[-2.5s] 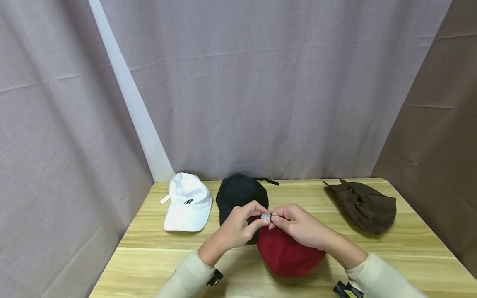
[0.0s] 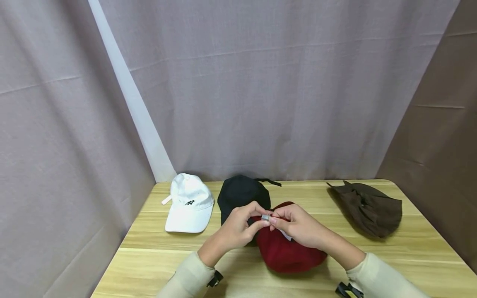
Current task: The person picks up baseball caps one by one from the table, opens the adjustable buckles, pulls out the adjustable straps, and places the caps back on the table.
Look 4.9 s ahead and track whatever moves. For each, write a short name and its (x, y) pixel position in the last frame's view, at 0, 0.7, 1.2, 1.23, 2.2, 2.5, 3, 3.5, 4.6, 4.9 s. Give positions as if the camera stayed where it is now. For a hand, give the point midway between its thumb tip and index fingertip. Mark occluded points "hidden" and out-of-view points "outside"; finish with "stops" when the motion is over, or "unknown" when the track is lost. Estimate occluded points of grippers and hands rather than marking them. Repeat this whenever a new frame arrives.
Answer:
red baseball cap: (290, 244) (292, 245) (293, 245) (293, 245) (291, 242) (290, 241) (287, 238) (288, 237) (287, 235) (285, 235)
left hand: (275, 218) (276, 220) (278, 221) (279, 221) (278, 218) (275, 216) (272, 215) (273, 215) (274, 212) (274, 208)
right hand: (278, 225) (280, 227) (284, 229) (284, 229) (281, 225) (278, 223) (276, 222) (278, 221) (289, 222) (296, 219)

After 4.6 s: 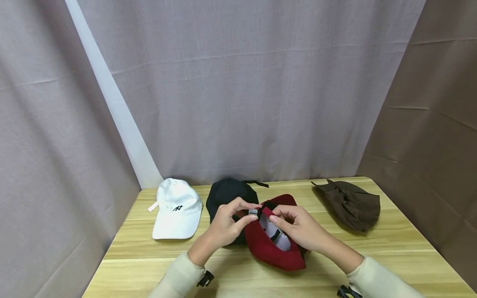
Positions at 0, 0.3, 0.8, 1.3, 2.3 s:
red baseball cap: (277, 234) (275, 234) (278, 233) (277, 235) (292, 198)
left hand: (263, 212) (263, 209) (261, 207) (262, 208) (239, 195)
right hand: (278, 221) (285, 218) (303, 227) (296, 239) (313, 210)

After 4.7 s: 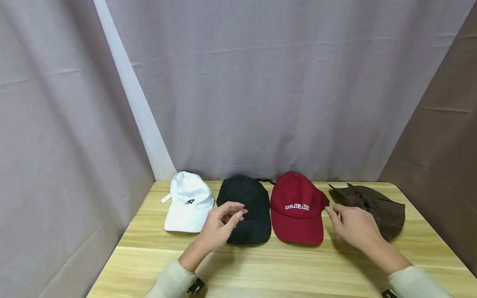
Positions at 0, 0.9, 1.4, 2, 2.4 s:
brown baseball cap: (372, 212) (373, 218) (371, 215) (343, 219) (307, 231)
left hand: (251, 210) (247, 210) (245, 210) (252, 211) (265, 207)
right hand: (338, 214) (368, 199) (377, 198) (347, 199) (308, 208)

